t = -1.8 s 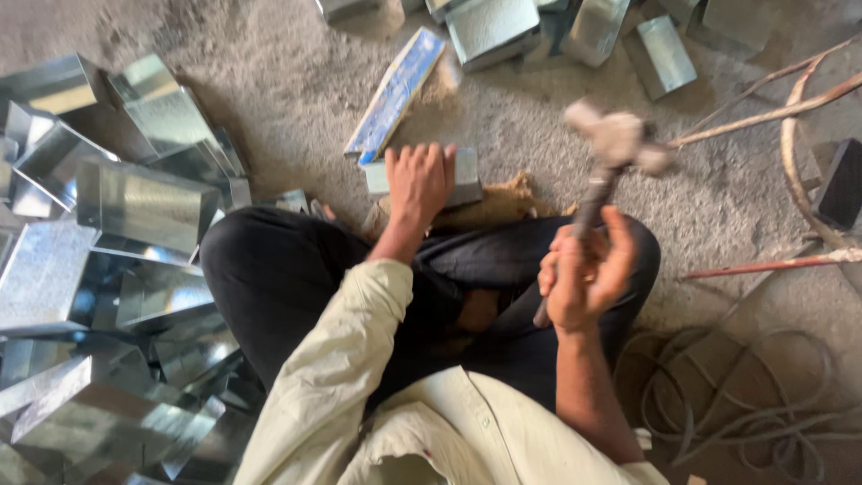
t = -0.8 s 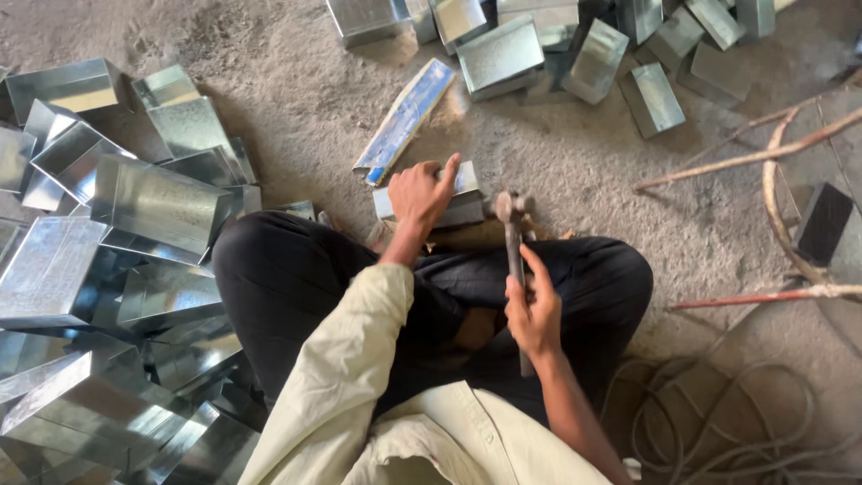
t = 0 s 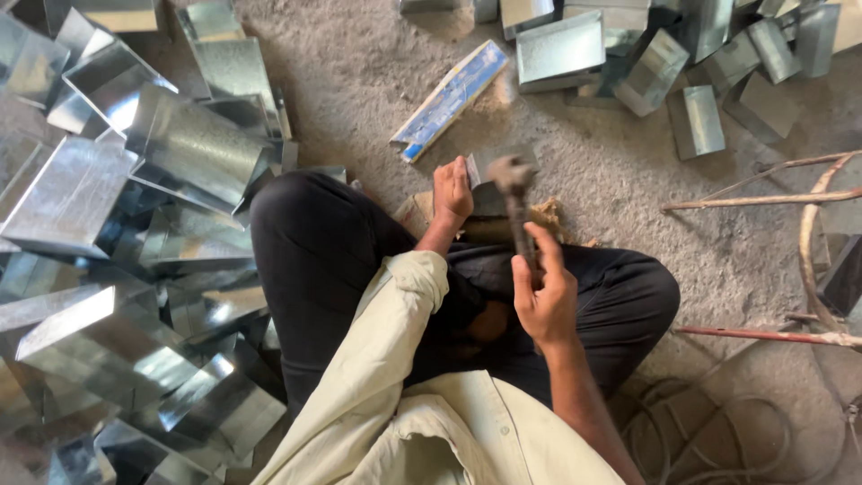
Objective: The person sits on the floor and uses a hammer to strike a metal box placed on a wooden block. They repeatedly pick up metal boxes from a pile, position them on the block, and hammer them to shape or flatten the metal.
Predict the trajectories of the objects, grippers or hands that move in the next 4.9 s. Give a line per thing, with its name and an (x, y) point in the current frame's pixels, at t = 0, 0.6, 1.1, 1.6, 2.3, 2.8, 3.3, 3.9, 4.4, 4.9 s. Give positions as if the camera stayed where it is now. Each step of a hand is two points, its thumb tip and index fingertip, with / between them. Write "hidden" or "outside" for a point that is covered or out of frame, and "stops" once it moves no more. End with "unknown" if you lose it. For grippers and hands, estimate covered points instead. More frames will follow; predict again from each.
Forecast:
ball-peen hammer: (520, 226) (555, 237) (553, 256) (574, 239) (568, 231) (576, 224) (611, 183) (546, 182) (609, 201) (566, 232)
open sheet-metal box: (490, 172) (474, 186) (469, 186) (488, 204) (471, 191) (475, 190) (515, 179) (519, 177) (473, 192) (463, 195)
left hand: (460, 159)/(461, 180) (511, 165)/(488, 181) (482, 179)/(491, 149) (465, 191)/(483, 169) (486, 181)/(502, 162) (493, 180)/(498, 170) (488, 186)/(492, 159) (493, 188)/(493, 159) (495, 180)/(497, 175) (483, 173)/(486, 156)
right hand: (518, 261)/(532, 228) (548, 257)/(568, 231) (544, 266)/(561, 243) (558, 265)/(581, 241) (558, 252)/(579, 226) (565, 240)/(579, 210) (584, 239)/(617, 203) (541, 222)/(557, 184) (593, 244)/(619, 209) (554, 252)/(569, 228)

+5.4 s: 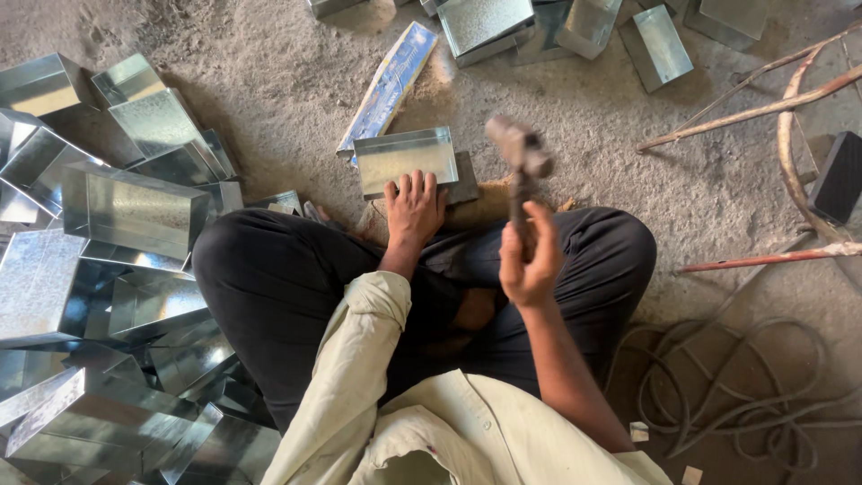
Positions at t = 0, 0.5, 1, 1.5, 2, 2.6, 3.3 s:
ball-peen hammer: (520, 195) (563, 204) (514, 220) (483, 232) (505, 232) (500, 208) (463, 223)
open sheet-metal box: (405, 162) (407, 179) (406, 176) (402, 183) (415, 188) (403, 163) (383, 168)
left hand: (444, 191)/(428, 184) (441, 169)/(425, 179) (433, 146)/(419, 168) (428, 142)/(416, 166) (408, 168)/(422, 189) (417, 170)/(413, 172) (362, 176)/(350, 170)
right hand: (511, 230)/(525, 204) (546, 249)/(577, 218) (506, 238)/(523, 209) (480, 248)/(489, 220) (501, 279)/(523, 247) (485, 228)/(506, 201) (448, 229)/(467, 212)

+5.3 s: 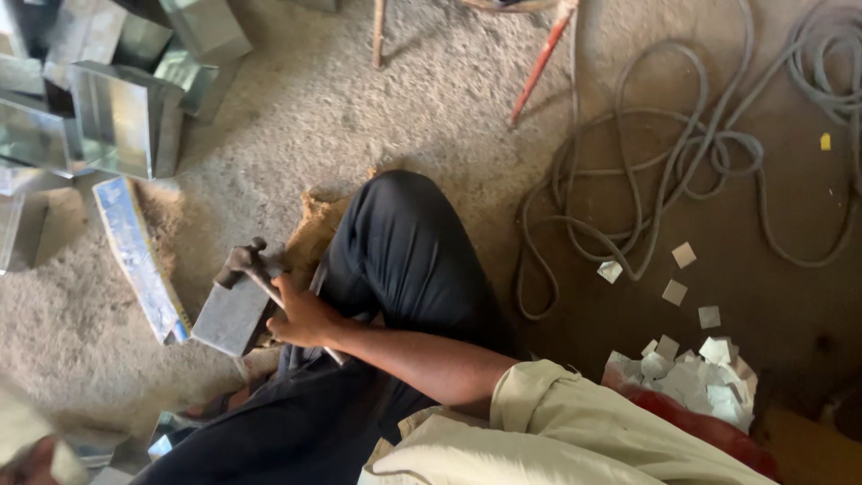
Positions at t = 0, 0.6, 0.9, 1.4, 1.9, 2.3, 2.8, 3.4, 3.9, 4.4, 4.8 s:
ball-peen hammer: (267, 286) (277, 303) (282, 267) (269, 273) (315, 265) (314, 258) (266, 306) (245, 296) (256, 285) (165, 357) (171, 360)
open sheet-metal box: (22, 424) (210, 330) (203, 326) (199, 335) (223, 330) (244, 343) (234, 330) (189, 331) (178, 346) (203, 298) (205, 296)
left hand: (87, 450)/(67, 464) (239, 369)/(226, 354) (208, 329)/(187, 315) (214, 298)/(204, 263) (228, 303)/(225, 264) (241, 319)/(242, 273) (235, 302)/(232, 266) (213, 292)/(208, 288) (206, 303)/(195, 296) (233, 289)/(194, 285) (233, 286)/(199, 283)
right hand: (270, 321)/(277, 278) (266, 309)/(268, 282) (274, 282)/(277, 263) (278, 284)/(259, 256) (308, 266)/(316, 262) (310, 273)/(317, 242) (271, 319)/(242, 290) (248, 308)/(220, 270) (251, 300)/(221, 260) (181, 368)/(130, 341) (180, 368)/(123, 345)

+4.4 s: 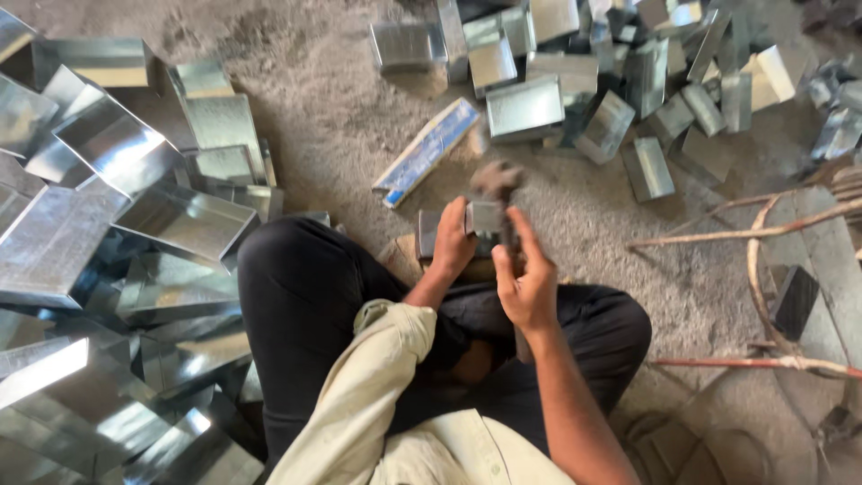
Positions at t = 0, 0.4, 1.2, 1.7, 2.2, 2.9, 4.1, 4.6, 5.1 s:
ball-peen hammer: (508, 236) (505, 240) (512, 249) (521, 256) (526, 246) (623, 263) (523, 282) (510, 288) (548, 294)
open sheet-metal box: (485, 220) (485, 220) (437, 217) (433, 228) (429, 196) (435, 216) (464, 214) (478, 212) (430, 236)
left hand: (471, 230)/(470, 204) (472, 228)/(470, 205) (463, 207)/(464, 202) (455, 205)/(459, 187) (455, 232)/(448, 219) (473, 192)/(454, 209) (429, 196)/(434, 224) (445, 196)/(449, 220) (441, 226)/(453, 196)
right hand: (499, 248)/(515, 210) (496, 247)/(505, 206) (505, 247)/(518, 217) (511, 264)/(529, 238) (516, 261)/(536, 235) (588, 285)/(638, 264) (514, 308)/(544, 270) (503, 307)/(517, 273) (539, 300)/(558, 271)

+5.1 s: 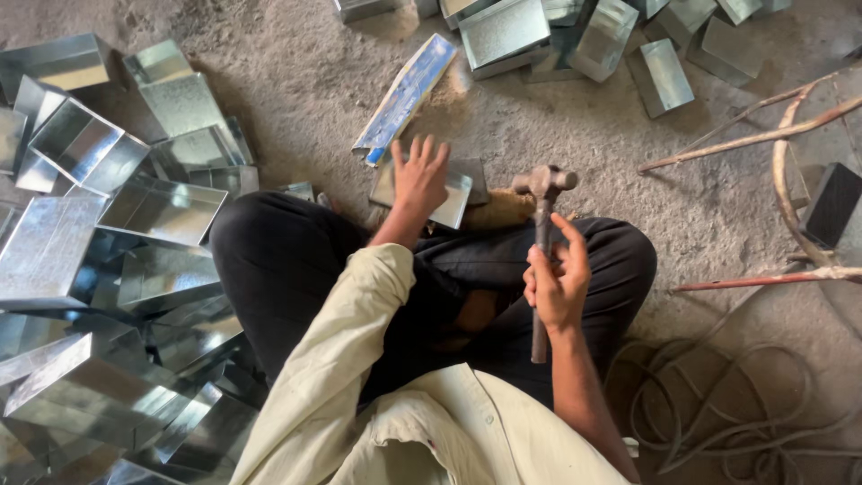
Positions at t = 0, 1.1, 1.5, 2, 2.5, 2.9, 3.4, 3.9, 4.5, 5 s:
ball-peen hammer: (543, 242) (559, 178) (542, 198) (458, 174) (486, 176) (553, 200) (556, 204) (577, 219) (544, 221) (521, 249)
open sheet-metal box: (423, 193) (432, 179) (431, 175) (470, 171) (468, 160) (426, 183) (433, 167) (433, 186) (427, 184) (411, 175)
left hand: (433, 180)/(441, 147) (452, 174)/(457, 156) (449, 176)/(452, 158) (447, 179)/(445, 152) (445, 176)/(435, 144) (449, 165)/(448, 160) (469, 198)/(446, 181) (465, 165)/(436, 181) (457, 156)/(427, 177) (435, 141)/(411, 169)
right hand: (534, 250)/(553, 217) (543, 204)/(558, 184) (534, 208)/(553, 172) (461, 189)/(469, 161) (479, 198)/(493, 158) (545, 219)/(570, 184) (540, 225)/(567, 201) (564, 248)/(598, 218) (533, 231)/(549, 204) (510, 252)/(524, 224)

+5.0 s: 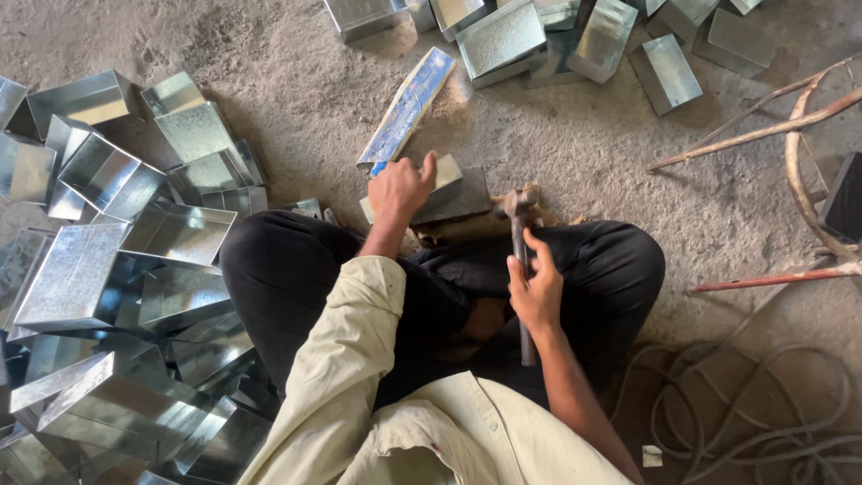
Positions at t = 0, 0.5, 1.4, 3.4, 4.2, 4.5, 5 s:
ball-peen hammer: (521, 256) (519, 242) (493, 254) (491, 244) (488, 189) (531, 190) (517, 172)
open sheet-metal box: (411, 189) (458, 176) (431, 212) hidden hidden hidden hidden
open sheet-metal box: (178, 233) (178, 233) (178, 233) (259, 136) (448, 194) (431, 172) (430, 174)
left hand: (432, 154)/(411, 182) (422, 176)/(434, 197) (445, 187)/(428, 178) (232, 135)/(237, 123) (435, 179)/(448, 161) (448, 165)/(455, 149) (445, 162)/(446, 153)
right hand: (510, 259)/(523, 231) (508, 276)/(543, 238) (482, 246)/(497, 223) (490, 228)/(474, 230) (485, 195)/(493, 186) (523, 201)/(524, 195) (513, 186)/(525, 173)

